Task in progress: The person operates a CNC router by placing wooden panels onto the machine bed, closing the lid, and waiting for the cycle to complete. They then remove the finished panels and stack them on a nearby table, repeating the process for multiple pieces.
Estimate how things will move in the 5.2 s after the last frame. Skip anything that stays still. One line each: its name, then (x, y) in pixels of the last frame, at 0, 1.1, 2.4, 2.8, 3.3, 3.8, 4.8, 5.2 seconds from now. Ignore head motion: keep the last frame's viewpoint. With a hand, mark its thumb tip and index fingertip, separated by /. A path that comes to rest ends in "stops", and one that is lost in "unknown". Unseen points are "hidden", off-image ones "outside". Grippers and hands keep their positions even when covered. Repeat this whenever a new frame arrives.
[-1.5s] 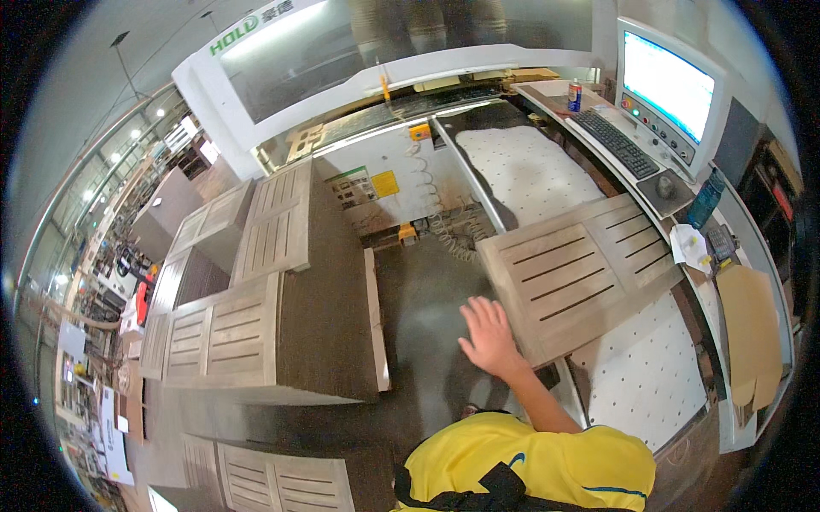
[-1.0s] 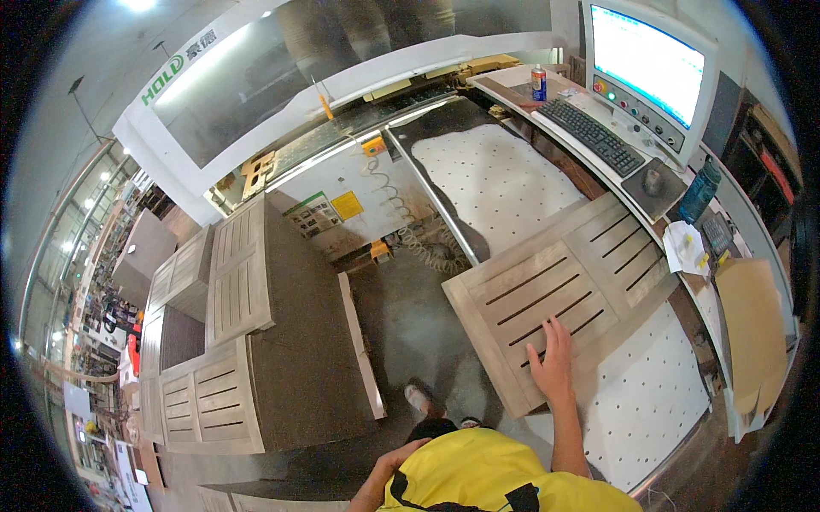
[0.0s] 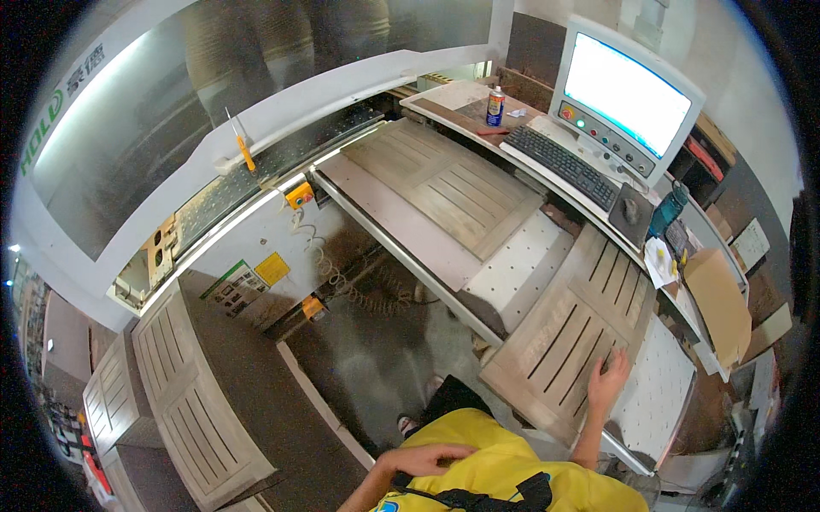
slotted wooden door panel: (438, 183) (416, 155) (415, 194) (517, 307) (567, 442) (616, 442) (649, 404) (652, 394)
left hand: (456, 473)/(478, 453) (409, 353)/(426, 358) (377, 247)/(375, 254) (432, 325)/(443, 323) (493, 405)/(502, 396) (474, 395)/(481, 402) (520, 314)/(518, 303) (546, 314)/(536, 287)
right hand: (601, 361)/(616, 350) (456, 266)/(461, 249) (462, 357)/(482, 368) (474, 490)/(487, 500) outside outside (576, 477)/(568, 489) (506, 404)/(520, 426)

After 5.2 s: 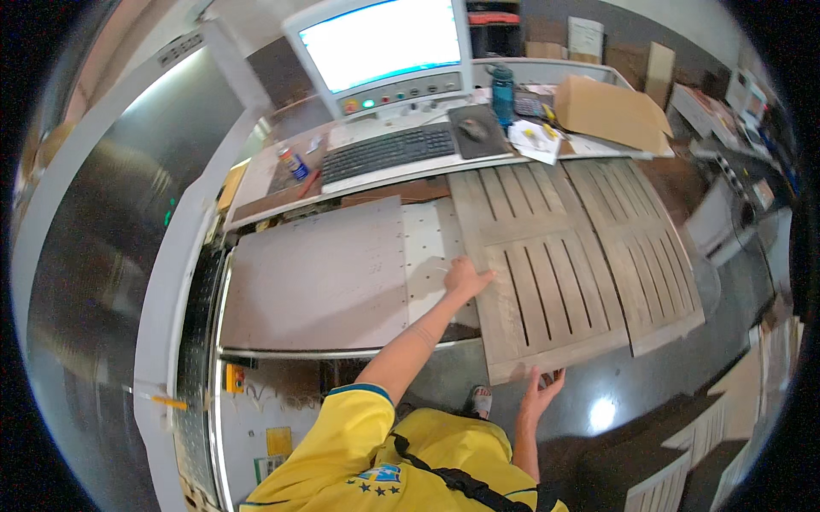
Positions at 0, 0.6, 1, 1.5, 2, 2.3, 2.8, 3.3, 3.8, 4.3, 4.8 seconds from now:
slotted wooden door panel: (530, 251) (493, 283) (445, 330) (311, 327) (283, 296) (270, 295) (239, 293) (228, 286) (234, 270) (243, 259) (248, 256)
flat pale gray backing board: (316, 279) (316, 279) (316, 279) (316, 279) (316, 279) (302, 326) (305, 336) (289, 332) (283, 328) (270, 337) (266, 332)
left hand: (493, 275)/(464, 262) (495, 328)/(473, 313) (463, 403)/(466, 391) (369, 366)/(369, 365) (335, 325)/(311, 322) (335, 324)/(298, 328) (292, 327)/(259, 327) (293, 318)/(259, 320) (296, 309)/(260, 312) (292, 314)/(259, 316) (282, 316)/(251, 316)
right hand: (535, 368)/(563, 366) (575, 374)/(587, 377) (589, 393)/(594, 384) (481, 324)/(498, 301) (425, 305)/(432, 276) (394, 308)/(401, 280) (341, 323)/(345, 290) (340, 325)/(342, 291) (332, 348)/(327, 299) (327, 350)/(337, 299) (318, 351)/(330, 309)

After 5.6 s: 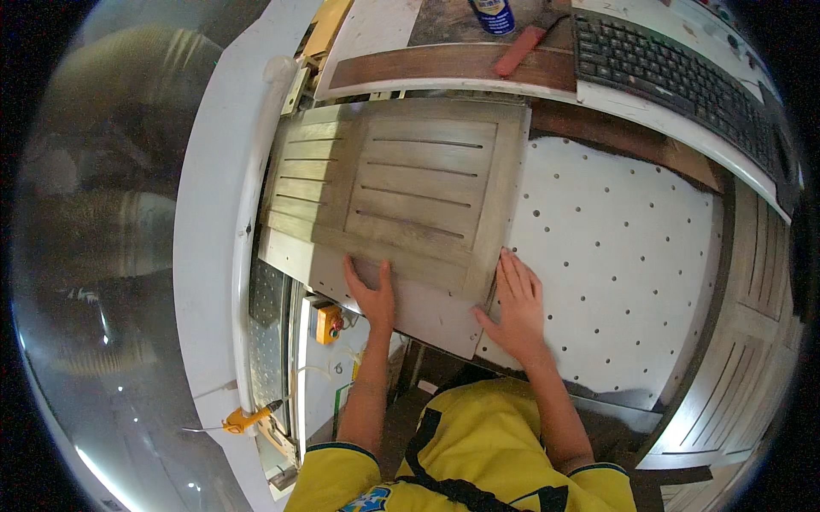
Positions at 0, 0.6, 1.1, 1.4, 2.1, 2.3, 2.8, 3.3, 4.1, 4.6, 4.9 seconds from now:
slotted wooden door panel: (384, 184) (373, 179) (372, 194) (365, 206) (268, 363) stops
flat pale gray backing board: (378, 288) (363, 279) (367, 308) (367, 327) (249, 484) stops
left hand: (388, 264)/(346, 257) (391, 267)/(352, 257) (390, 262)/(351, 254) (390, 255)/(352, 247) (453, 353)/(488, 354) (477, 372)/(495, 394) (452, 387)/(469, 414) (480, 381)/(506, 402) (485, 360)/(498, 375) (459, 391)/(477, 401) (470, 399)/(489, 426)
right hand: (477, 310)/(503, 260) (475, 299)/(506, 244) (474, 293)/(504, 237) (470, 289)/(504, 233) (475, 368)/(473, 388) (498, 356)/(477, 389) (478, 401)/(456, 394) (466, 407)/(457, 410) (473, 404)/(476, 418) (468, 399)/(468, 405) (468, 394)/(463, 403)

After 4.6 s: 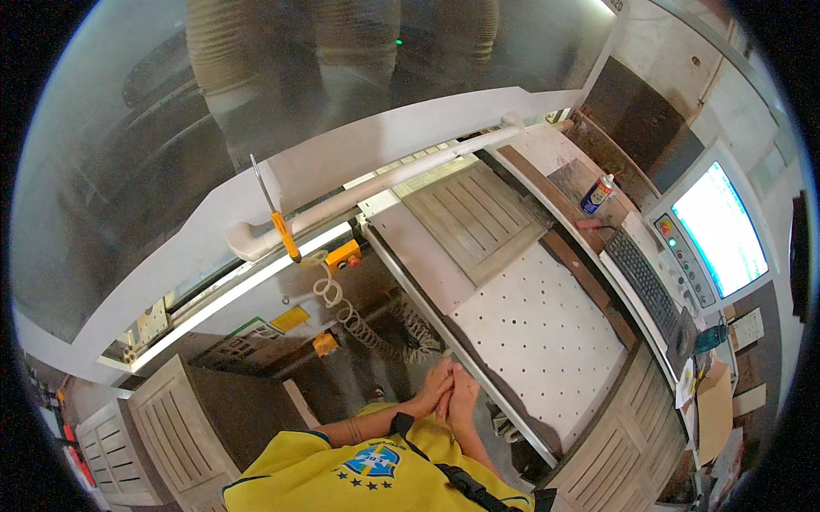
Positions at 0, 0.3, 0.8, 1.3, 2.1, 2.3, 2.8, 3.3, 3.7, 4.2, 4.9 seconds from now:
left hand: (454, 359)/(453, 378) (456, 370)/(453, 403) (473, 390)/(461, 412) (469, 383)/(453, 419) (451, 347)/(471, 351) (454, 342)/(475, 348) (474, 358)/(483, 367) (467, 352)/(477, 357) (463, 365)/(468, 365) (467, 381)/(469, 377) (462, 400)/(470, 400)
right hand: (459, 368)/(443, 380) (458, 365)/(441, 376) (484, 374)/(454, 397) (479, 380)/(446, 390) (454, 379)/(435, 370) (453, 381)/(430, 374) (446, 387)/(437, 385) (458, 382)/(440, 381) (441, 387)/(433, 376) (444, 389)/(430, 379) (452, 413)/(437, 397)

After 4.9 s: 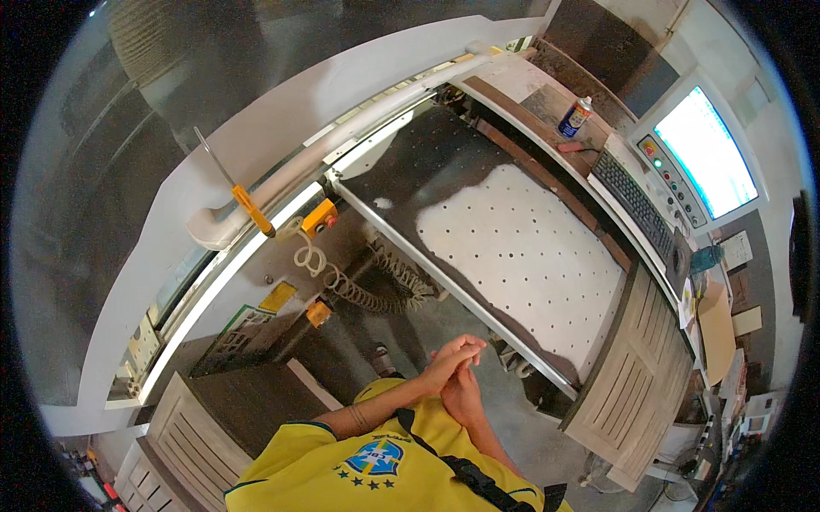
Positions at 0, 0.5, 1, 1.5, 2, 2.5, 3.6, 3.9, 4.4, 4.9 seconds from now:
left hand: (475, 347)/(482, 346) (496, 347)/(502, 346) (494, 338)/(498, 336) (493, 342)/(497, 348) (488, 345)/(495, 353) (497, 354)/(498, 368) (480, 367)/(477, 371) (471, 380)/(464, 378) (459, 382)/(451, 376) (464, 382)/(459, 375)
right hand: (467, 363)/(447, 348) (473, 360)/(473, 344) (489, 347)/(477, 341) (476, 356)/(473, 349) (482, 353)/(472, 347) (484, 359)/(476, 350) (493, 354)/(487, 347) (471, 360)/(469, 353) (463, 383)/(468, 374) (466, 384)/(472, 372)

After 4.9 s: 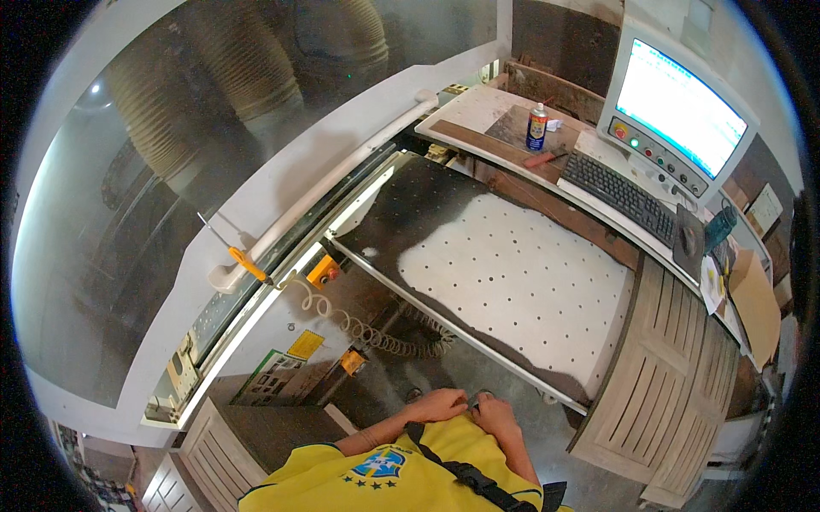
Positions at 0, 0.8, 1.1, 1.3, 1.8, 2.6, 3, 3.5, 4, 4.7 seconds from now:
slotted wooden door panel: hidden hidden (372, 170) (372, 170) (480, 229) (474, 319) (546, 395) outside outside (713, 448)
left hand: (466, 407)/(463, 402) (470, 408)/(466, 405) (478, 382)/(477, 375) (481, 333)/(483, 312) (506, 302)/(509, 278) (393, 331)/(381, 324) (450, 376)/(443, 360) (587, 450)/(591, 439) (618, 507)/(621, 499) (589, 478)/(593, 472)
right hand: (473, 411)/(480, 399) (474, 409)/(482, 397) (482, 402)/(487, 392) (498, 388)/(498, 381) (528, 386)/(530, 378) (530, 428)/(537, 431) outside outside outside (645, 483)/(644, 488)

